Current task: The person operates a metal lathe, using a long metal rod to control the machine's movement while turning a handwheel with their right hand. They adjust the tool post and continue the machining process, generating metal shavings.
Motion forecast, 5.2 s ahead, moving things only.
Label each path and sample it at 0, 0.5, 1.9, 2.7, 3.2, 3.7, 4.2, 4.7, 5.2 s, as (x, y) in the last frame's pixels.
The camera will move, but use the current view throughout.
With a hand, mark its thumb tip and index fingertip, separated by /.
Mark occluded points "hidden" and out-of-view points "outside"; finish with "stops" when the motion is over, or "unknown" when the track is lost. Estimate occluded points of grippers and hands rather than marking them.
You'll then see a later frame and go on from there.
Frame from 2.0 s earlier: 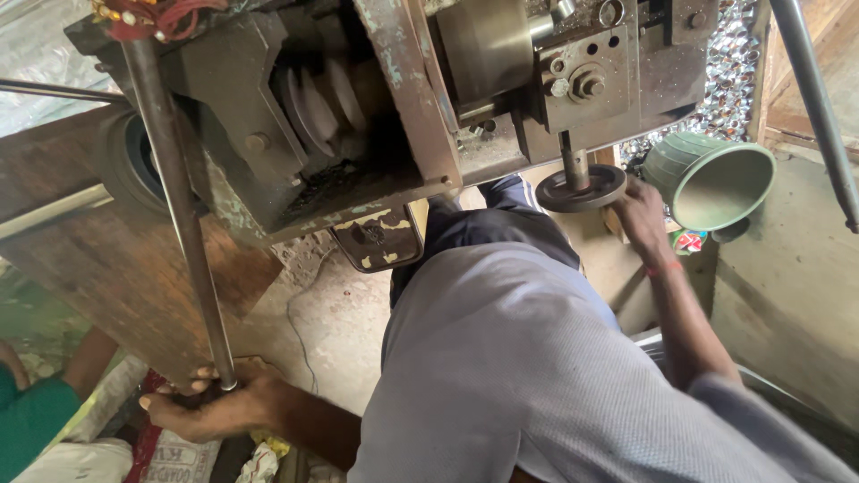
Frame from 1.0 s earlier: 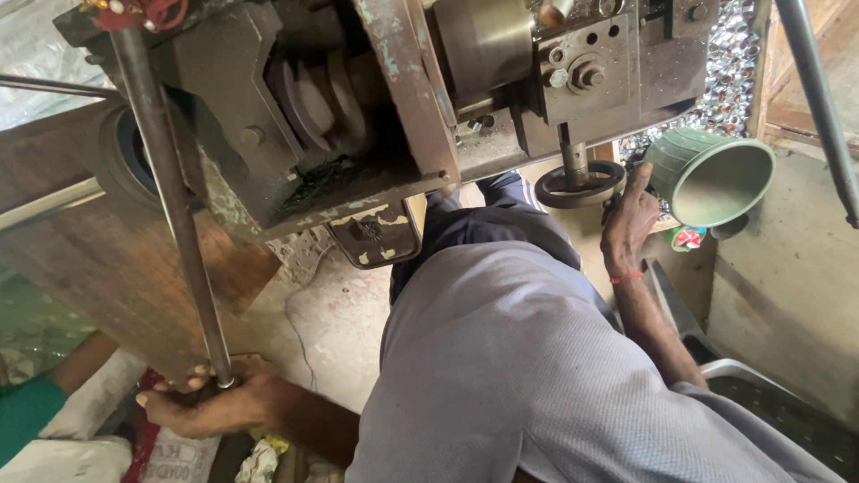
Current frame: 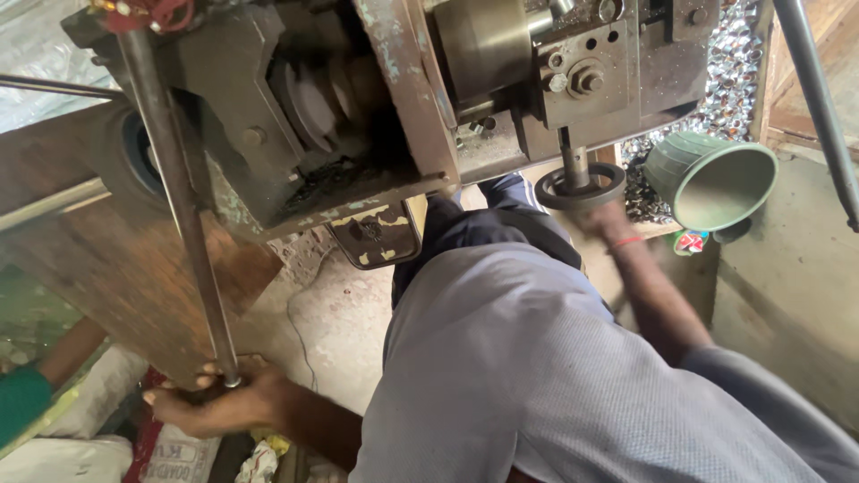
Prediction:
right hand: (562, 204)/(557, 191) (545, 210)/(540, 216) (565, 231)/(560, 239) (554, 202)/(554, 191) (647, 172)/(609, 201) (601, 194)/(582, 221) (572, 221)/(570, 232) (547, 221)/(535, 211) (580, 201)/(570, 221)

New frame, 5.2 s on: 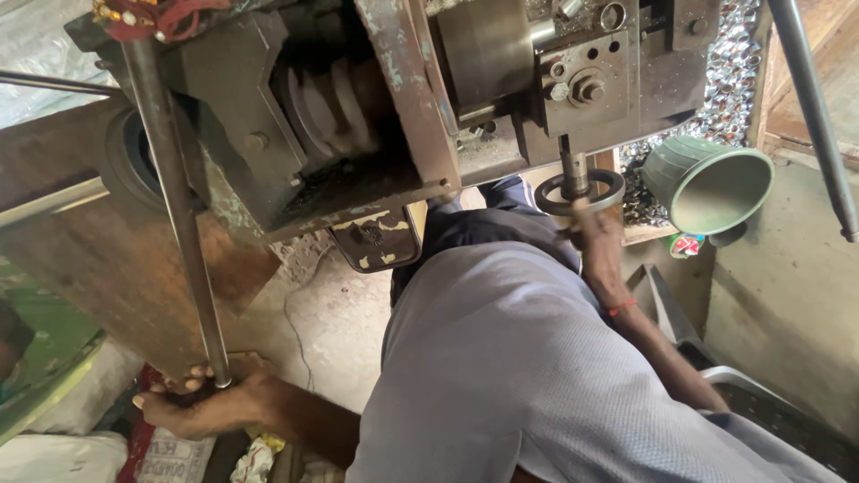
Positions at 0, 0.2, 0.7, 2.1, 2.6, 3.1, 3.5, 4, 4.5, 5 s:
right hand: (579, 203)/(569, 222) (633, 179)/(598, 192) (648, 173)/(610, 205) (574, 192)/(571, 184) (638, 178)/(599, 200) (625, 184)/(599, 219) (592, 197)/(588, 197) (571, 203)/(562, 191) (549, 203)/(551, 194) (646, 172)/(609, 210)

